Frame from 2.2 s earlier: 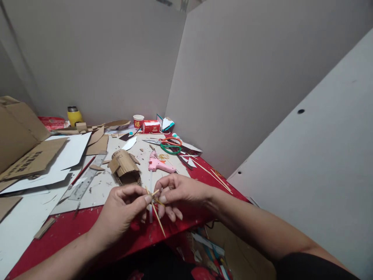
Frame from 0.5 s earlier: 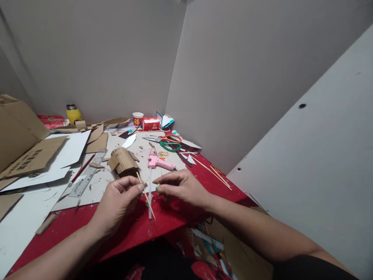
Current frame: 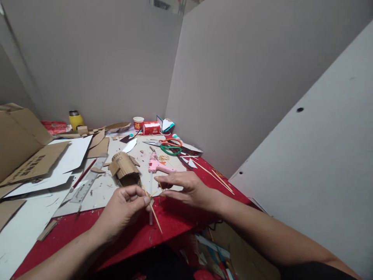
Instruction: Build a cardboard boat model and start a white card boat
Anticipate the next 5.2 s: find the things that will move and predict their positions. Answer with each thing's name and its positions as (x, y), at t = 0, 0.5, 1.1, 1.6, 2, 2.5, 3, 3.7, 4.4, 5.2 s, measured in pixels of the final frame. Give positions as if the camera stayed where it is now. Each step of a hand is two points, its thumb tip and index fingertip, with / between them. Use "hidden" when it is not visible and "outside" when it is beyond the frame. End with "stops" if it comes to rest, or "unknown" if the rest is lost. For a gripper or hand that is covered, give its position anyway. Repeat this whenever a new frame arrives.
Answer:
wooden skewer with short crosspiece: (153, 210) (156, 225) (152, 226) (155, 230) (155, 229) (156, 229) (156, 225) (163, 207) (179, 143) (190, 153)
long wooden skewer: hidden hidden hidden hidden (209, 170) (204, 166) (181, 159) (177, 151) (203, 127) (202, 131)
yellow rubber band: (160, 185) (157, 207) (158, 206) hidden hidden hidden hidden hidden hidden hidden
left hand: (153, 196)/(150, 205) (159, 210)/(153, 220) (162, 214)/(155, 220) (166, 224)/(156, 231) (166, 225)/(156, 230) (165, 220)/(158, 228) (163, 216)/(157, 226) (173, 200)/(163, 205) (179, 138)/(177, 140) (188, 148)/(190, 146)
right hand: (164, 197)/(154, 182) (160, 215)/(146, 202) (164, 213)/(153, 202) (193, 153)/(196, 152) (194, 157)/(195, 155) (192, 158)/(197, 161) (176, 167)/(177, 168) (184, 160)/(186, 160) (214, 125)/(213, 134) (213, 128)/(212, 135)

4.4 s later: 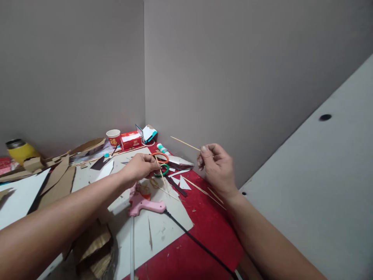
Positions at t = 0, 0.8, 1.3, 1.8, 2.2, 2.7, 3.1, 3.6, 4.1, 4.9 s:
wooden skewer with short crosspiece: (161, 173) (179, 173) (188, 184) stops
long wooden skewer: (188, 145) (189, 151) (191, 151) (191, 152) (190, 153) (190, 154) (189, 159) (187, 159) (185, 161) (183, 164)
white and dark card boat hull: (180, 162) (180, 162) (182, 162) (178, 158) (159, 145) (156, 115) (129, 159) (122, 160) stops
left hand: (161, 166)/(159, 170) (175, 168)/(177, 165) (177, 163)/(174, 161) (171, 160)/(169, 161) (157, 151)/(157, 153) (153, 128)/(152, 131) (130, 158)/(133, 159) (109, 145)/(108, 145) unknown
right hand: (202, 147)/(203, 156) (201, 150)/(203, 158) (202, 150)/(204, 157) (201, 150)/(203, 157) (200, 152)/(202, 159) (199, 153)/(202, 159) (194, 155)/(198, 161) (191, 158)/(195, 161) (188, 159)/(192, 162) (185, 160)/(190, 165)

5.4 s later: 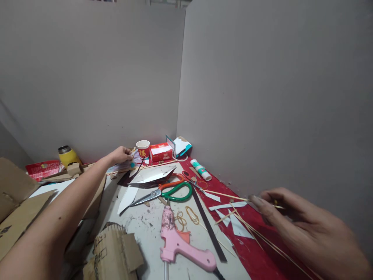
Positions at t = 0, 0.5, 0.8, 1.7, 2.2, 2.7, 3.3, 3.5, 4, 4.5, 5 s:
long wooden skewer: (240, 199) (239, 201) (237, 201) (237, 203) (237, 203) (235, 203) (240, 202) (241, 224) outside hidden hidden
short wooden stick: hidden hidden hidden hidden (136, 160) (135, 163) (131, 151) (143, 160) outside hidden outside
left hand: (135, 157)/(134, 156) (137, 158)/(136, 154) (145, 166)/(144, 163) (143, 159)/(142, 158) (139, 157)/(139, 156) (137, 151)/(138, 151) (132, 140)/(133, 143) (149, 152)/(144, 161) unknown
right hand: (249, 200)/(258, 207) (252, 202)/(256, 209) (249, 203)/(253, 209) (249, 204)/(253, 211) (248, 203)/(252, 212) (246, 205)/(251, 213) (261, 199)/(258, 205) (252, 217)/(241, 211) unknown

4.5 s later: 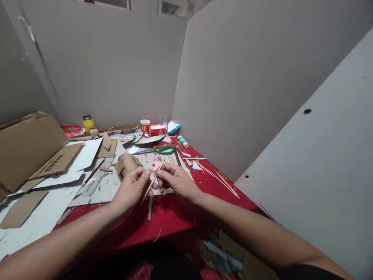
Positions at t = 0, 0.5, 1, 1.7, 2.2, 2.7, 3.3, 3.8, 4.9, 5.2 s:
long wooden skewer: (150, 187) (148, 197) (145, 194) (141, 196) (142, 196) (141, 195) (144, 208) (144, 208) (146, 211) (145, 206)
short wooden stick: (151, 179) (139, 180) (133, 191) (136, 189) (137, 189) (139, 181) (145, 191) stops
yellow rubber band: hidden hidden hidden hidden hidden (147, 197) (153, 189) (144, 196) (148, 193) (147, 195)
left hand: (155, 169)/(152, 180) (143, 181)/(146, 185) (136, 181)/(138, 199) (137, 179)/(137, 199) (140, 183)/(139, 203) (139, 184)/(138, 194) (145, 190)/(147, 191) (144, 193)/(143, 201) (146, 194)/(150, 193) (144, 193)/(143, 200)
right hand: (155, 170)/(158, 178) (138, 183)/(143, 189) (135, 187)/(141, 190) (134, 195)/(144, 192) (139, 197)/(147, 200) (147, 191)/(148, 193) (153, 185)/(149, 182) (151, 207)/(145, 206) (152, 190)/(144, 181) (152, 196)/(149, 198)

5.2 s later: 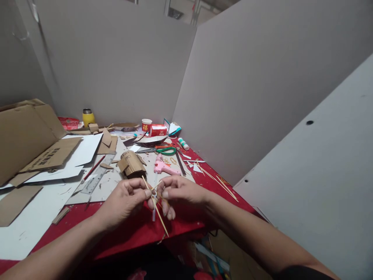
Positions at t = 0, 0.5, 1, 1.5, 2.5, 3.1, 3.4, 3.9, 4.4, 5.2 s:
long wooden skewer: (155, 205) (154, 206) (157, 213) (158, 212) (152, 195) (143, 203) (145, 199) (143, 192) (135, 179) (144, 187)
short wooden stick: (154, 189) (155, 195) (152, 200) (157, 197) (151, 186) (150, 187) (150, 186) (147, 182) (139, 172) (151, 181)
yellow rubber band: (156, 194) (163, 199) (151, 194) (157, 195) (150, 188) (149, 186) (150, 186) (148, 184) (144, 181) (149, 183)
left hand: (155, 191)/(153, 199) (154, 191)/(152, 203) (163, 203)/(158, 218) (161, 197)/(160, 212) (151, 186)/(150, 195) (151, 184)/(151, 194) (151, 184)/(152, 194) (149, 183)/(148, 190) (142, 176)/(139, 186) (148, 185)/(142, 199)
right hand: (163, 195)/(158, 197) (169, 208)/(159, 197) (155, 204)/(152, 192) (158, 201)/(154, 196) (157, 190)/(161, 195) (154, 189)/(160, 192) (153, 189)/(159, 192) (152, 190)/(157, 192) (153, 184)/(157, 188) (150, 189)/(149, 191)

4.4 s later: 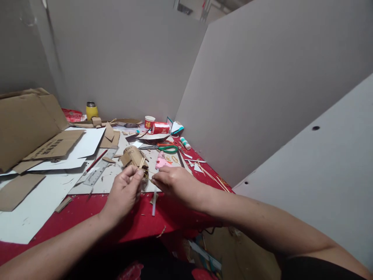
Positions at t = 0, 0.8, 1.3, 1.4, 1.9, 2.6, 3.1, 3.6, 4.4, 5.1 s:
long wooden skewer: (138, 173) (147, 181) (145, 175) (147, 177) (149, 175) (141, 171) (142, 173) (148, 180) (150, 179) (144, 174)
short wooden stick: (142, 166) (154, 175) (151, 170) (153, 172) (152, 173) (145, 167) (146, 169) (152, 177) (155, 176) (147, 170)
yellow rubber band: (147, 176) (152, 178) (151, 173) (152, 175) (152, 174) (144, 169) (145, 171) (151, 178) (154, 177) (146, 172)
left hand: (146, 170)/(142, 180) (152, 179)/(145, 192) (148, 178)/(153, 172) (148, 182)/(156, 173) (138, 188)/(151, 175) (146, 172)/(150, 170) (145, 174)/(146, 175) (149, 182)/(152, 188) (147, 185)/(145, 196) (139, 182)/(138, 186)
right hand: (155, 179)/(159, 183) (153, 183)/(152, 185) (158, 177)/(157, 177) (158, 174)/(159, 174) (155, 174)/(154, 176) (160, 176)/(155, 174) (160, 174)/(154, 172) (159, 180)/(160, 179) (159, 172)/(162, 165) (154, 169)/(148, 170)

